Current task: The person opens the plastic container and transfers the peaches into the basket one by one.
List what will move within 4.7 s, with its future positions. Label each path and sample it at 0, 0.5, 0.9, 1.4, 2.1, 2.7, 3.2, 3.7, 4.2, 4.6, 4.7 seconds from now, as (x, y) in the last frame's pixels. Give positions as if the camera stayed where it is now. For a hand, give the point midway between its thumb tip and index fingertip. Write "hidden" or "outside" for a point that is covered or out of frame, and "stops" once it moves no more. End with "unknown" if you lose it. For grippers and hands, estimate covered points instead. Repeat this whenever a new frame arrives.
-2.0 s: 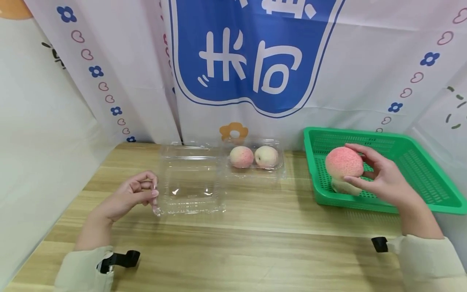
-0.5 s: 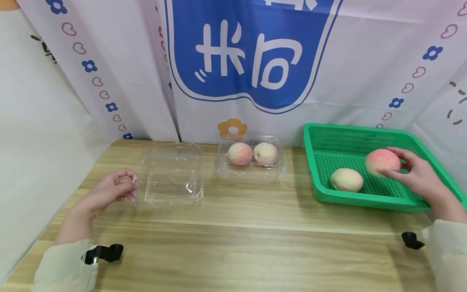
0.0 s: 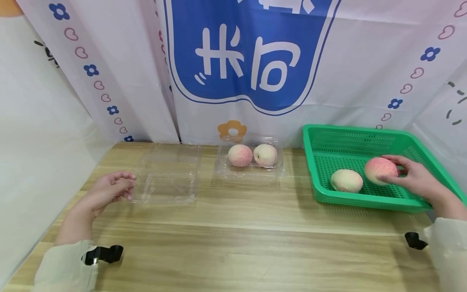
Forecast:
pink peach: (381, 171) (378, 179) (377, 182) (377, 182) (384, 184) stops
left hand: (131, 180) (128, 181) (125, 180) (123, 179) (121, 183) (120, 166) (149, 154) (183, 149) (208, 154) (216, 157) (216, 158)
right hand: (373, 167) (369, 173) (367, 177) (368, 177) (372, 164) (371, 139) (347, 131) (300, 136) (274, 149) (273, 158) (272, 158)

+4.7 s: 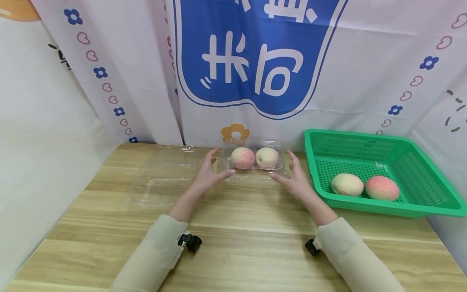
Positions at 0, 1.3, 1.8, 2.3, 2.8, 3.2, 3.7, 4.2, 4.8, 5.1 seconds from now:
clear plastic clamshell container: (253, 162) (256, 162) (256, 165) (256, 173) (257, 184) (260, 189) (258, 194) stops
pale yellow peach: (267, 158) (269, 158) (270, 161) (271, 168) (273, 178) (276, 184) (273, 187) stops
left hand: (220, 159) (222, 162) (221, 165) (220, 174) (219, 186) (221, 193) (218, 199) (216, 199) (215, 206) (215, 207)
right hand: (275, 161) (274, 167) (276, 170) (278, 179) (281, 191) (285, 197) (283, 203) (282, 202) (239, 195) (221, 202)

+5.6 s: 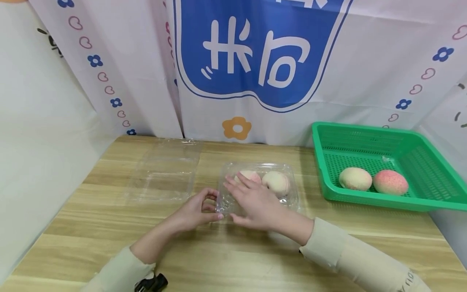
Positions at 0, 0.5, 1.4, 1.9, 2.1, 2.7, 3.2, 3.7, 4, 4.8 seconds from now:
right hand: (221, 199) (221, 201) (221, 201) (248, 200) (263, 198) (281, 198) (285, 195) stops

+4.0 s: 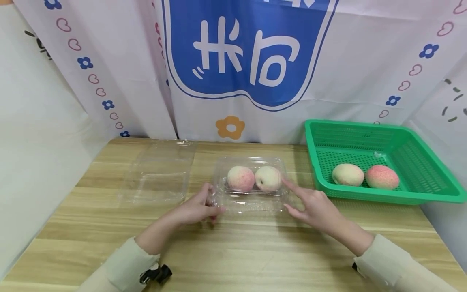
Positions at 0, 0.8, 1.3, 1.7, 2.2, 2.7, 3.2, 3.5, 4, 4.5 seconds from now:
clear plastic clamshell container: (252, 186) (251, 186) (252, 184) (253, 184) (253, 180) (253, 177) (253, 172) (253, 169) (253, 167) (253, 165)
right hand: (279, 193) (279, 191) (281, 180) (282, 168) (282, 154) (282, 141) (281, 132) (278, 128) (277, 125) (275, 125)

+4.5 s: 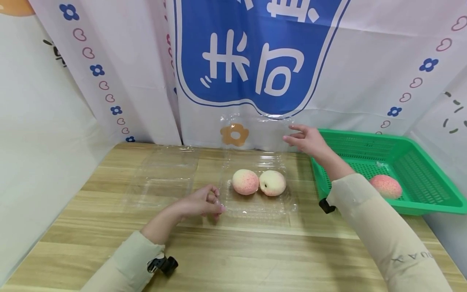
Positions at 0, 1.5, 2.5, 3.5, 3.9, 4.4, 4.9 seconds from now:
right hand: (280, 132) (268, 149) (260, 182) (258, 192) (255, 191) (254, 190) (257, 187)

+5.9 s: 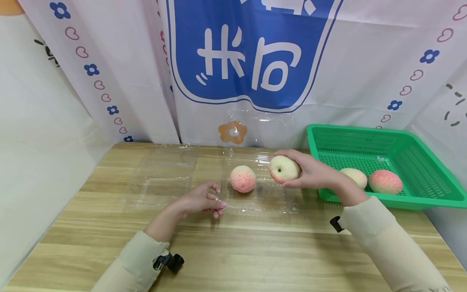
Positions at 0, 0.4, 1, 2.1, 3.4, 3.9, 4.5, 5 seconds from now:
pale yellow peach: (285, 170) (300, 162) (327, 155) (339, 170) (335, 179) stops
right hand: (271, 171) (286, 162) (312, 154) (324, 169) (321, 179) (320, 178) (326, 165) (326, 141)

